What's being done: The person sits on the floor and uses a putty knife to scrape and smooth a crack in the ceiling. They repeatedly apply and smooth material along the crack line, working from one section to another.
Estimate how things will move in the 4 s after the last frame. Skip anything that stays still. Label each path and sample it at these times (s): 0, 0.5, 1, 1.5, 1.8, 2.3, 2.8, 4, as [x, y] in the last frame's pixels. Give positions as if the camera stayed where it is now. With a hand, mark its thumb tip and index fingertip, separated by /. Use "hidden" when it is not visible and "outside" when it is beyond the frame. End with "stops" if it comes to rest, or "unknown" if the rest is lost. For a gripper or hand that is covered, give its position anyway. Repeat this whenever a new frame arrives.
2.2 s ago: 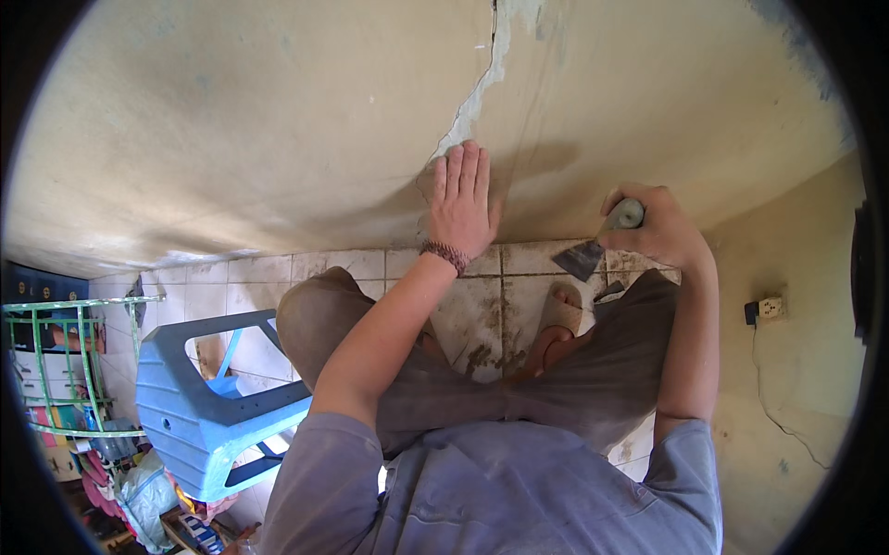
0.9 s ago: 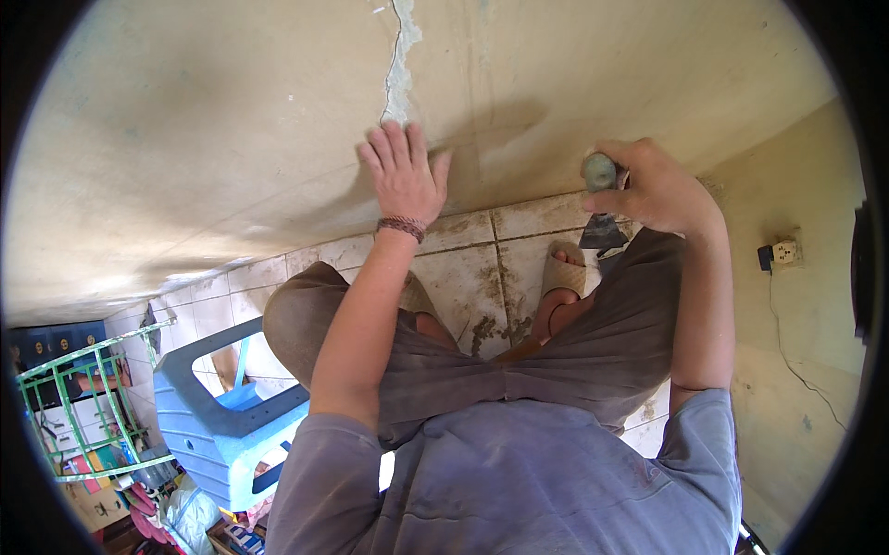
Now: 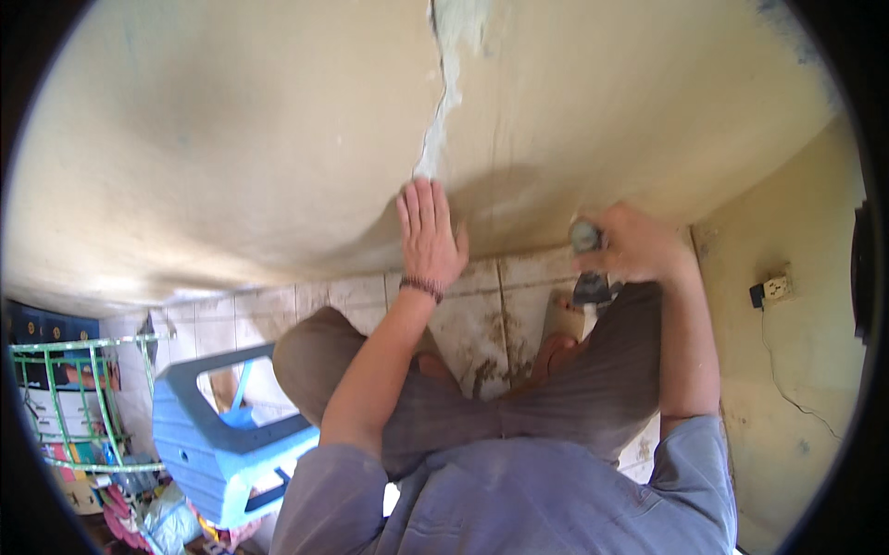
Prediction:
putty knife with green handle: [589, 266] [584, 267] [592, 266] [605, 228] [735, 53] outside hidden hidden
left hand: [463, 228]/[436, 184] [476, 184]/[453, 136] [501, 180]/[473, 120] [505, 129]/[486, 68] [390, 107]/[345, 65] [381, 133]/[329, 97] [386, 135]/[340, 97] [389, 133]/[352, 98]
right hand: [582, 260]/[590, 235] [573, 263]/[578, 230] [582, 259]/[583, 220] [614, 195]/[621, 185] unknown

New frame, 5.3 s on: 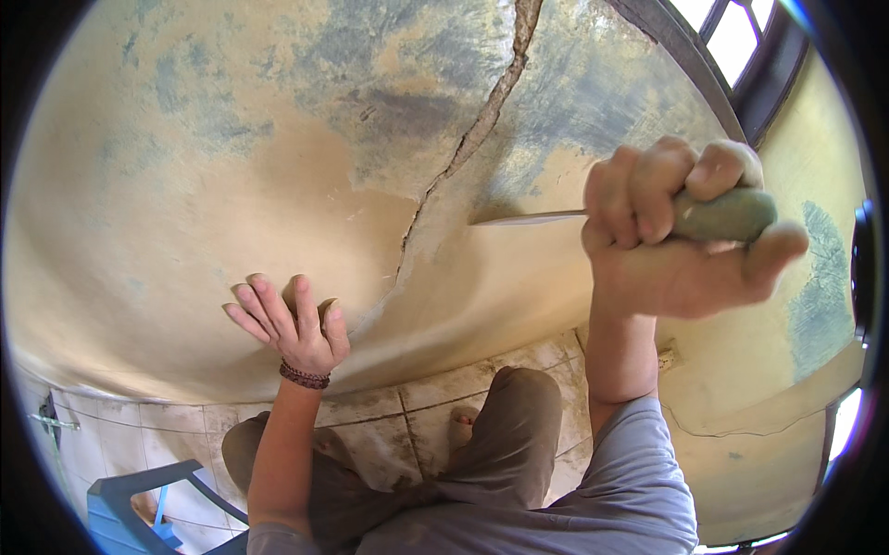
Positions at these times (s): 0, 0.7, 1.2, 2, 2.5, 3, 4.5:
putty knife with green handle: [581, 214] [474, 257] [487, 272] [511, 275] [449, 298] [503, 279] [441, 313]
left hand: [328, 305]/[292, 269] [332, 304]/[305, 266] [332, 303]/[309, 269] [340, 301]/[321, 265] [338, 301]/[318, 265] [339, 305]/[319, 265] [337, 305]/[310, 268]
right hand: [813, 262]/[735, 193] [757, 292]/[612, 200] [744, 397]/[615, 285] [736, 350]/[630, 274] [660, 411]/[528, 302] [733, 366]/[619, 283] [442, 332]/[433, 296]

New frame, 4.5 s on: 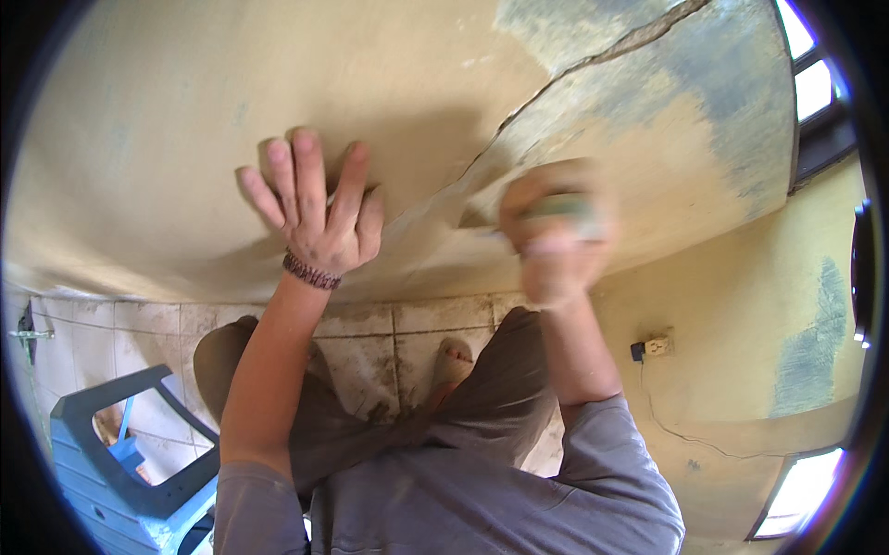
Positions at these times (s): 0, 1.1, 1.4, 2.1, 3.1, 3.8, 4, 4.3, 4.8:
putty knife with green handle: [535, 218] [606, 344] [381, 303] [333, 302] [303, 301] [299, 290] [295, 291] [296, 286] [304, 285]
left hand: [371, 193]/[351, 139] [372, 322]/[358, 294] [374, 282]/[369, 288] [335, 307]/[327, 298] [294, 311]/[308, 282] [275, 327]/[276, 298] stops
right hand: [541, 240]/[521, 196] [563, 344]/[569, 319] [359, 362]/[361, 359] [276, 334]/[266, 325] [323, 281]/[294, 283] [313, 267]/[293, 284] [310, 267]/[290, 285] [309, 263]/[291, 280] [315, 266]/[295, 280]

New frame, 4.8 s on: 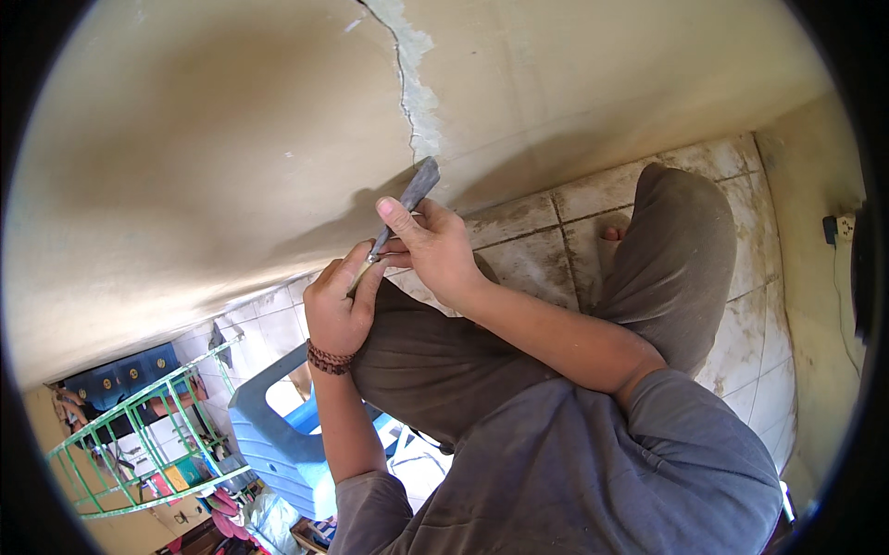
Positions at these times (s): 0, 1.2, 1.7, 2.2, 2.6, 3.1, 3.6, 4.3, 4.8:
putty knife with green handle: [392, 222] [391, 224] [403, 216] [412, 215] [420, 213] [409, 217] [430, 207] [412, 216] [404, 218]
left hand: [377, 268]/[368, 244] [375, 269]/[367, 246] [388, 261]/[378, 242] [403, 257]/[391, 240] [403, 255]/[393, 239] [398, 252]/[387, 234] [418, 248]/[405, 232] [403, 254]/[393, 239] [400, 263]/[391, 248]
right hand: [384, 202]/[386, 218] [385, 202]/[384, 225] [397, 195]/[393, 216] [410, 190]/[406, 208] [416, 192]/[412, 209] [409, 189]/[402, 214] [425, 185]/[417, 209] [405, 194]/[408, 205] [393, 208]/[403, 219]

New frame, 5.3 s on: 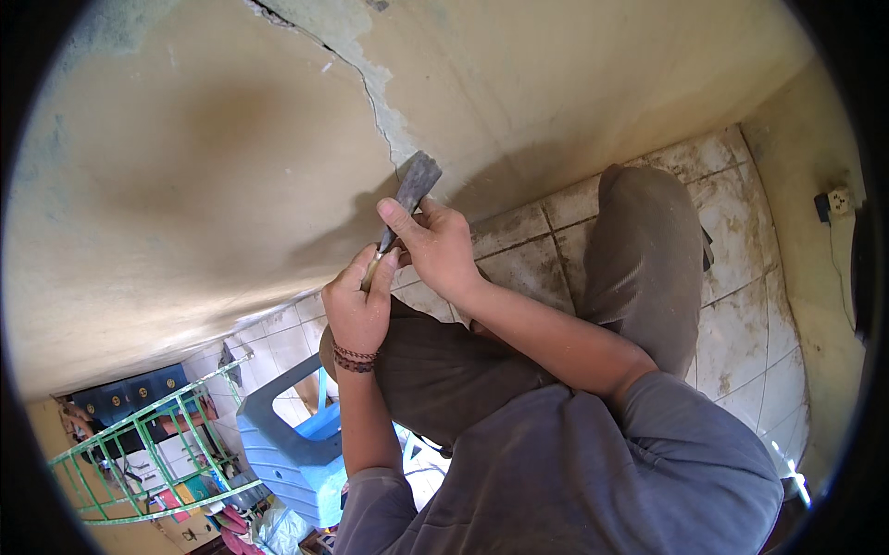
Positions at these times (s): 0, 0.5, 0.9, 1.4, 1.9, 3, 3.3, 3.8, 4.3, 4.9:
putty knife with green handle: [396, 219] [383, 227] [396, 221] [395, 230] [452, 206] [483, 195] [494, 187] stops
left hand: [389, 259]/[380, 248] [382, 263]/[374, 249] [391, 264]/[385, 252] [406, 278]/[401, 271] [434, 195]/[439, 199] [458, 185]/[482, 180] [461, 180]/[496, 177] [457, 177]/[490, 181] [454, 175]/[487, 178] [462, 179]/[484, 183]
right hand: [384, 207]/[397, 227] [375, 208]/[388, 230] [380, 210]/[395, 229] [380, 232]/[400, 223] [447, 185]/[439, 199] [476, 179]/[474, 179] [482, 172]/[481, 174] [477, 169]/[476, 169] [474, 168]/[475, 170] [480, 179]/[475, 177]

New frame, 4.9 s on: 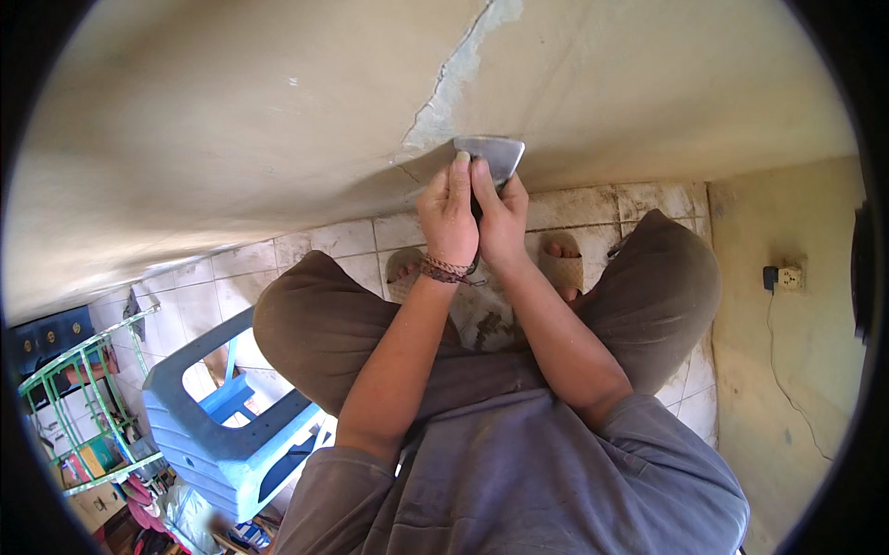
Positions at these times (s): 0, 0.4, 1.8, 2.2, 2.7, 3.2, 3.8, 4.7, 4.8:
putty knife with green handle: [485, 176] [491, 193] [493, 185] [487, 183] [487, 176] [491, 181] [496, 178] [496, 184] [496, 175]
left hand: [459, 160]/[476, 171] [465, 162]/[479, 172] [474, 163]/[491, 187] [469, 162]/[494, 187] [467, 162]/[491, 187] [473, 162]/[493, 184] [476, 159]/[494, 188] [481, 162]/[489, 191] [477, 154]/[490, 189]
right hand: [479, 166]/[468, 161] [485, 204]/[459, 215] [484, 192]/[464, 202] [478, 191]/[460, 209] [480, 190]/[459, 206] [481, 192]/[461, 206] [485, 189]/[467, 201] [491, 188]/[461, 206] [482, 187]/[457, 205]

